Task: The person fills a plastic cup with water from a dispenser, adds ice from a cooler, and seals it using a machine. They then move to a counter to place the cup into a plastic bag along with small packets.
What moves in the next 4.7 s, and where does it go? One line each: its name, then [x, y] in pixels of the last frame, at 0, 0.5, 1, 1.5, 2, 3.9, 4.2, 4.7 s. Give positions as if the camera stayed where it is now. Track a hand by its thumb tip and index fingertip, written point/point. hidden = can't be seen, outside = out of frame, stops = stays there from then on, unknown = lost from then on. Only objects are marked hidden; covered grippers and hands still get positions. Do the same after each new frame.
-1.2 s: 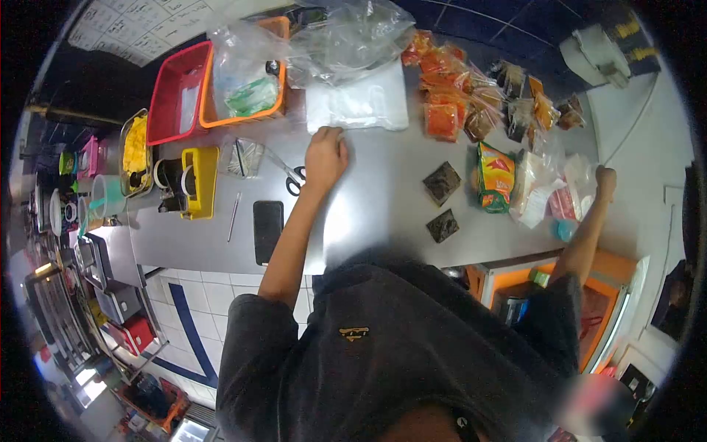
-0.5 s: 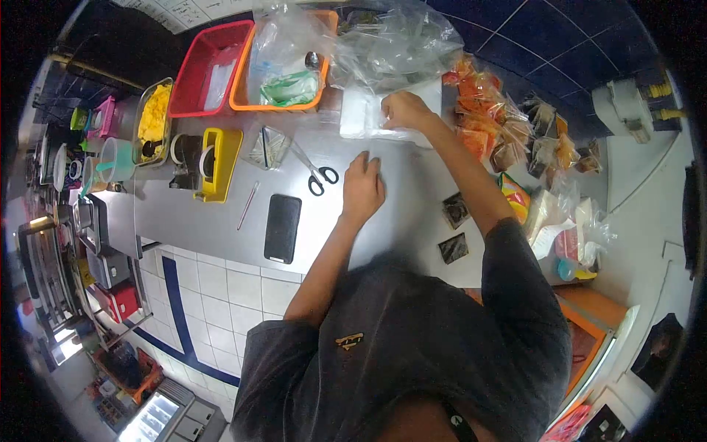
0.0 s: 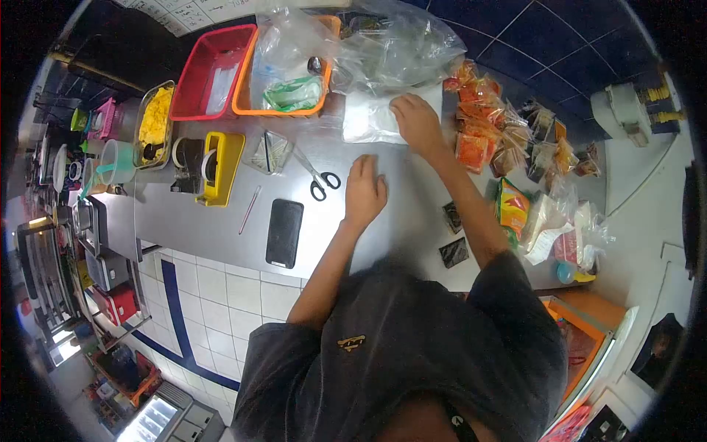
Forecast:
clear plastic bag: [387, 117] [395, 198] [355, 230] [367, 225] hidden hidden hidden hidden
clear plastic bag: hidden hidden [387, 121] [388, 116] [374, 188] hidden hidden hidden
clear plastic bag: hidden hidden hidden hidden hidden [338, 219] [376, 216] [355, 218]
left hand: [381, 175]/[375, 154] [396, 199]/[390, 164] [354, 191]/[346, 210] [355, 181]/[359, 188] [339, 164]/[364, 168] [329, 203]/[337, 199] [334, 203]/[344, 204] [346, 203]/[355, 204]
right hand: [395, 111]/[394, 109] [421, 147]/[412, 143] [391, 127]/[392, 121] [406, 105]/[404, 102] [370, 271]/[370, 261] [380, 273]/[382, 265] [407, 224]/[416, 212] [371, 273]/[370, 264]

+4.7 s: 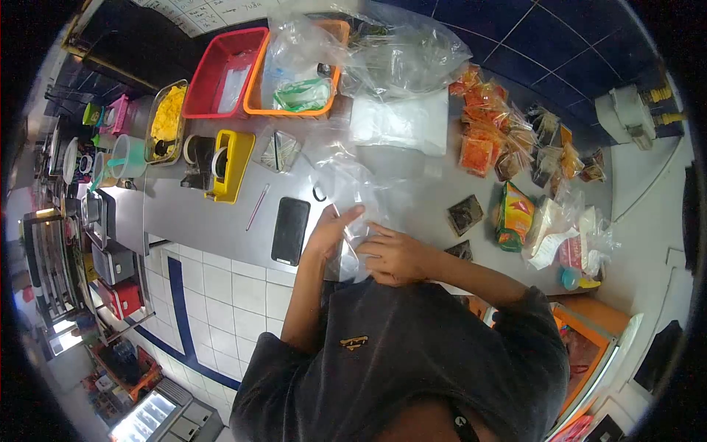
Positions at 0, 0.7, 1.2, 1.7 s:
clear plastic bag: [359, 215] [365, 225] [379, 229] hidden
clear plastic bag: hidden [394, 123] [417, 125] [361, 203]
left hand: [351, 201]/[360, 202] [340, 208]/[345, 211] [350, 207]/[357, 205] [335, 191]/[358, 192]
right hand: [373, 270]/[373, 261] [395, 120]/[398, 119] [453, 119]/[450, 114] [385, 264]/[383, 254]

